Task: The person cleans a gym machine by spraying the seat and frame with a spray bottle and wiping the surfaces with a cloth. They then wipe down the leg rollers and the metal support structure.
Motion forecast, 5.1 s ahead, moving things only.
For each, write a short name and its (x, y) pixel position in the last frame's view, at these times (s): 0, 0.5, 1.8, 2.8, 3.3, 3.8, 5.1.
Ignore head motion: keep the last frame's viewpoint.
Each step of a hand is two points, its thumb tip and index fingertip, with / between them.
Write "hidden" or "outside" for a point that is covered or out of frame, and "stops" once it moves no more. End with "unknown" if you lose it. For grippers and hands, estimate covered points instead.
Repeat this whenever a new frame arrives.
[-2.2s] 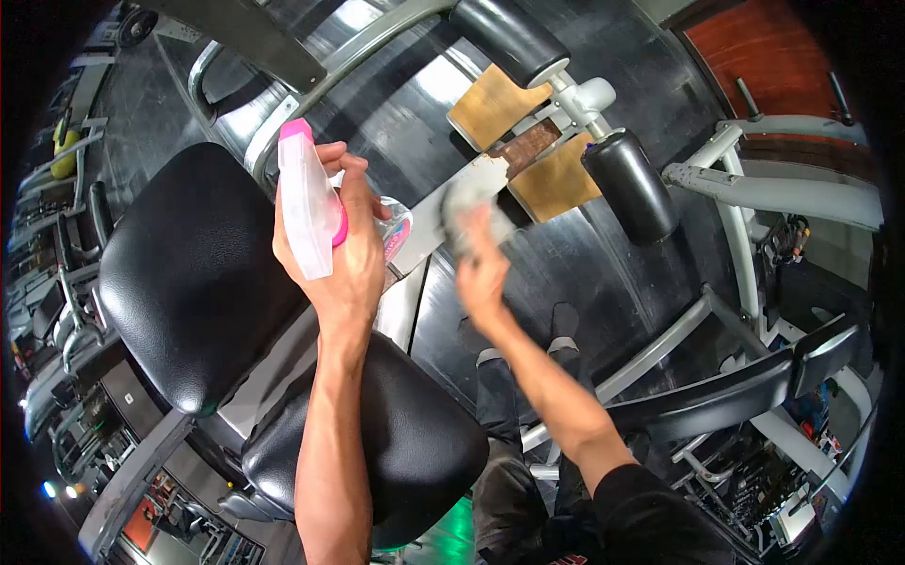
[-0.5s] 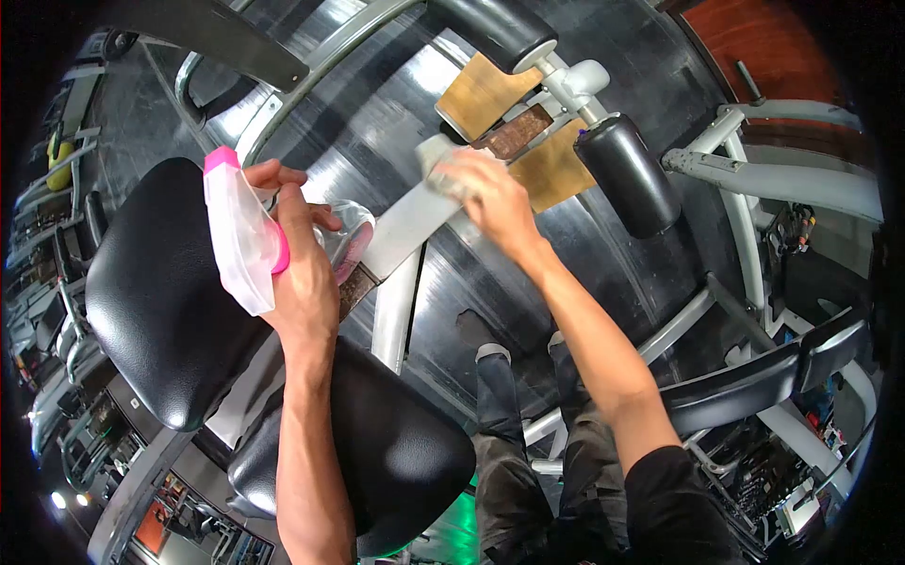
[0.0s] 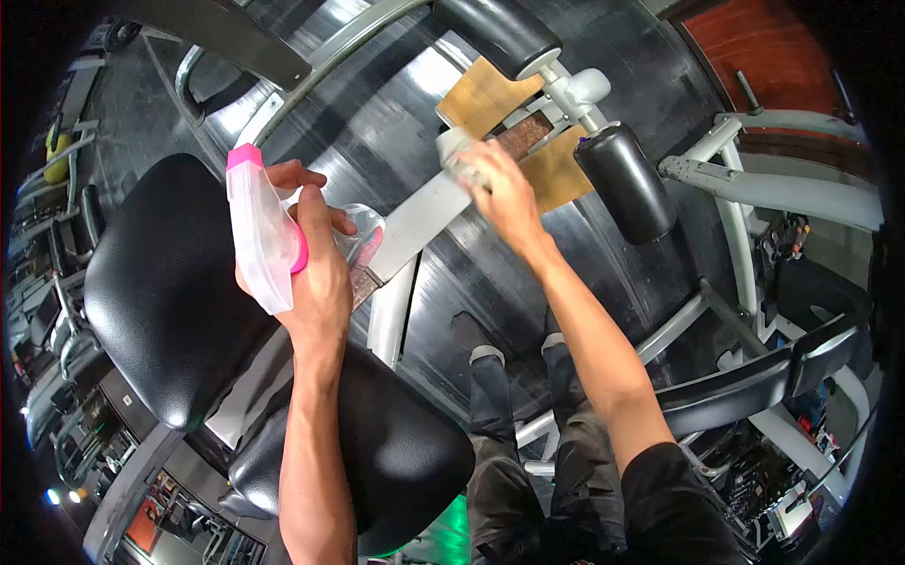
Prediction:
clear spray bottle with pink nozzle: (300, 237) (313, 243) (322, 240) (311, 246) (497, 270) (563, 242) (584, 221)
grey cleaning cloth: (464, 158) (462, 239) (464, 215) (468, 252) (602, 338) (686, 236) (635, 156)
left hand: (307, 183)/(296, 159) (322, 187)/(305, 158) (327, 187)/(311, 161) (320, 185)/(306, 161) (532, 243)/(527, 219) (587, 255)/(580, 218) (599, 226)/(603, 215)
right hand: (461, 189)/(442, 166) (468, 261)/(463, 234) (458, 201)/(459, 194) (487, 235)/(468, 229) (635, 322)/(608, 301) (695, 232)/(694, 221) (635, 188)/(631, 154)

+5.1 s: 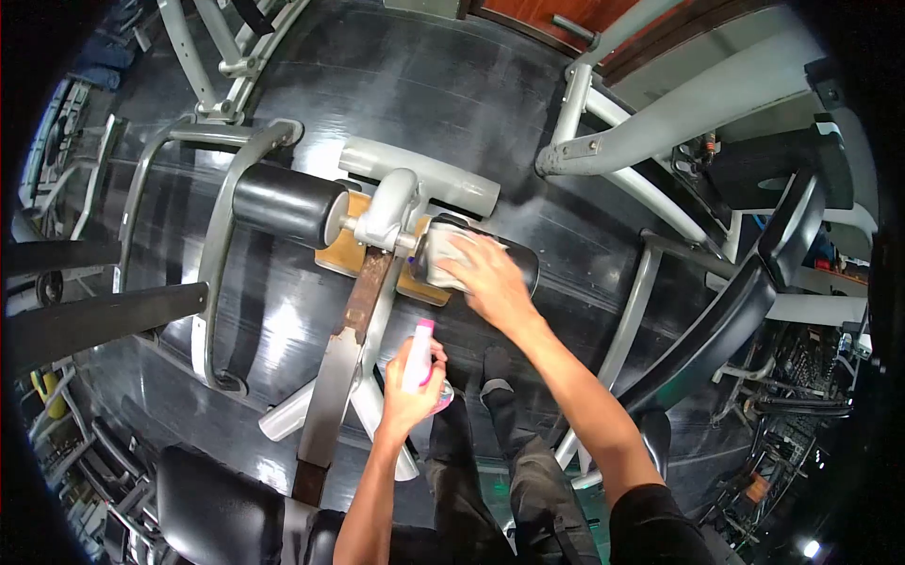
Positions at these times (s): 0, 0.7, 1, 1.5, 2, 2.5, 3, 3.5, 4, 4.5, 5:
clear spray bottle with pink nozzle: (423, 367) (438, 378) (420, 390) (414, 385) stops
grey cleaning cloth: (452, 254) (452, 262) (507, 273) (511, 278) (437, 251) (427, 240) (553, 290) (518, 231) (505, 281) (456, 269) (428, 245)
left hand: (439, 360)/(438, 349) (450, 369)/(452, 356) (435, 388)/(437, 376) (432, 373)/(432, 365) (439, 370)/(436, 362) (432, 364)/(429, 356) stops
right hand: (471, 281)/(444, 261) (469, 286)/(443, 268) (514, 298)/(496, 271) (515, 306)/(489, 281) (443, 279)/(413, 257) (421, 268)/(395, 244) (562, 313)/(544, 291) (514, 227)/(518, 227) (498, 307)/(474, 282) (452, 299)/(432, 289) (415, 269)/(390, 248)

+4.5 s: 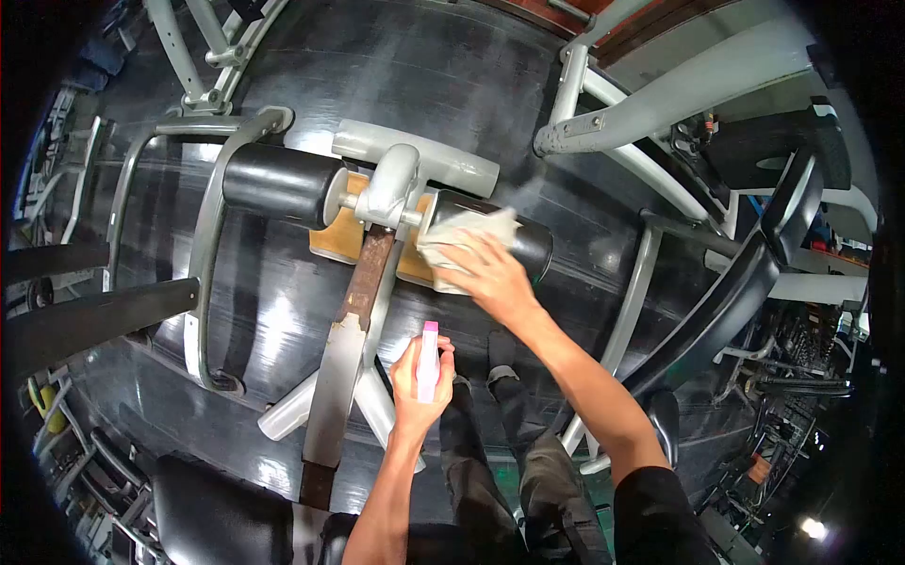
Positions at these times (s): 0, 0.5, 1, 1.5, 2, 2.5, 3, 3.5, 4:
clear spray bottle with pink nozzle: (428, 366) (433, 367) (430, 366) (428, 366) (431, 366) (433, 369) (449, 373) stops
grey cleaning cloth: (467, 244) (437, 220) (526, 255) (456, 229) (542, 249) (482, 235) (565, 250) (535, 269) (545, 224)
right hand: (464, 277)/(442, 266) (423, 246)/(397, 223) (524, 279)/(509, 251) (451, 254)/(426, 238) (542, 272)/(535, 238) (483, 262)/(448, 233) (564, 268)/(568, 230) (537, 290)/(514, 267) (538, 227)/(540, 211)

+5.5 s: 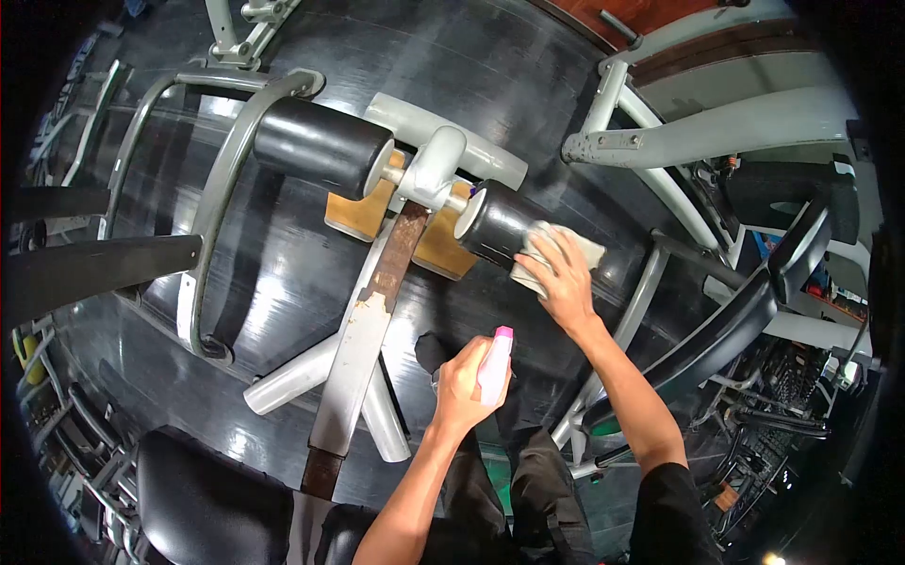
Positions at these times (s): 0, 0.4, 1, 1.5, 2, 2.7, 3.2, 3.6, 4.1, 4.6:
clear spray bottle with pink nozzle: (493, 370) (494, 372) (491, 368) (490, 369) (489, 368) (487, 367) (481, 367) (486, 368) (482, 366) (475, 363)
grey cleaning cloth: (556, 257) (484, 218) (583, 289) (524, 242) (512, 229) (560, 247) (496, 222) (540, 221) (494, 161) (554, 270)
left hand: (502, 354)/(500, 347) (501, 355)/(500, 347) (498, 355)/(497, 345) (498, 353)/(497, 346) (498, 350)/(495, 343) (495, 350)/(493, 342) (492, 350)/(492, 342) (495, 353)/(494, 344) (492, 349)/(491, 341) (487, 344)/(486, 336)
right hand: (539, 275)/(519, 256) (468, 238)/(452, 224) (586, 278)/(585, 252) (514, 263)/(527, 216) (519, 248)/(518, 202) (553, 255)/(550, 226) (513, 244)/(492, 215) (533, 224)/(532, 199) (489, 166)/(493, 155) (562, 287)/(547, 260)

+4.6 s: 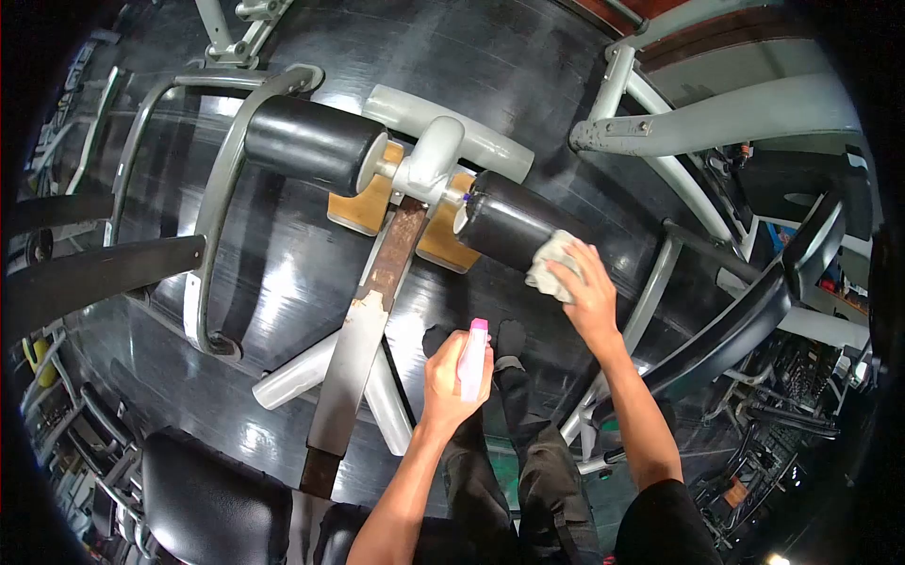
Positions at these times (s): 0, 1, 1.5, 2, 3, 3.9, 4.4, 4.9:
grey cleaning cloth: (557, 266) (606, 269) (475, 184) (622, 257) (474, 191) (467, 185) (541, 206) (489, 212)
right hand: (567, 283)/(549, 255) (601, 270)/(608, 250) (480, 199)/(485, 171) (623, 247)/(623, 239) (469, 214)/(463, 180) (470, 197)/(470, 172) (540, 210)/(544, 190) (507, 240)/(488, 208)

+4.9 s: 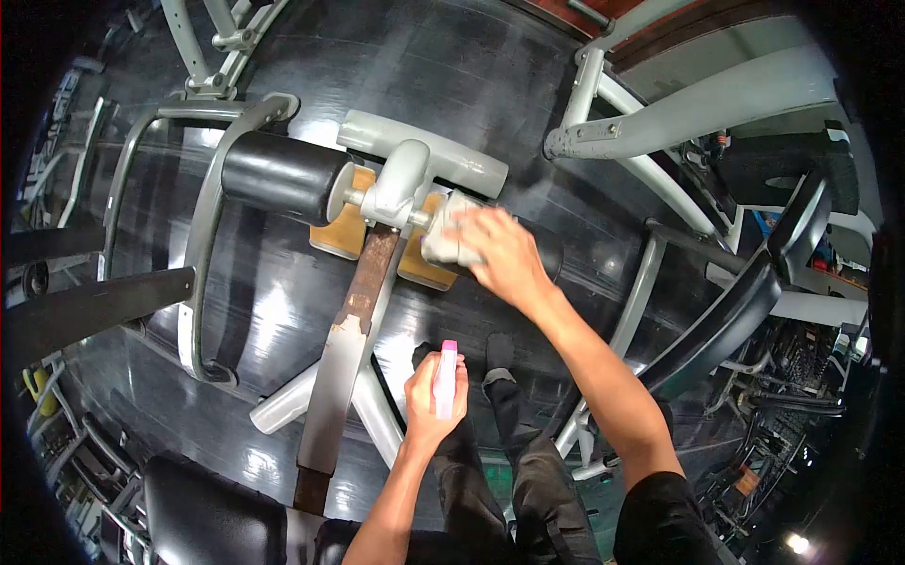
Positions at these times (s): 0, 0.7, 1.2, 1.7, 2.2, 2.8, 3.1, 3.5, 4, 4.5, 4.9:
clear spray bottle with pink nozzle: (447, 383) (438, 379) (442, 378) (444, 380) (441, 376) (416, 369) (409, 368) (406, 366) (378, 332) (370, 303) (365, 302)
grey cleaning cloth: (452, 232) (421, 210) (575, 300) (435, 198) (557, 277) (494, 311) (496, 305) (497, 300) (486, 296) (357, 199) (430, 151)
left hand: (459, 365)/(456, 357) (450, 359)/(449, 352) (454, 361)/(449, 356) (457, 361)/(455, 354) (453, 359)/(451, 351) (433, 349)/(427, 340) (424, 345)/(418, 337) (420, 344)/(414, 337) (394, 309)/(387, 309) (381, 273)/(374, 270) (378, 272)/(371, 268)
right hand: (473, 257)/(450, 228) (434, 221)/(421, 194) (582, 296)/(578, 276) (435, 200)/(440, 184) (562, 304)/(552, 278) (459, 308)/(483, 296) (460, 304)/(489, 289) (466, 295)/(492, 280) (463, 293)/(488, 289) (387, 216)/(346, 198) (430, 154)/(421, 143)

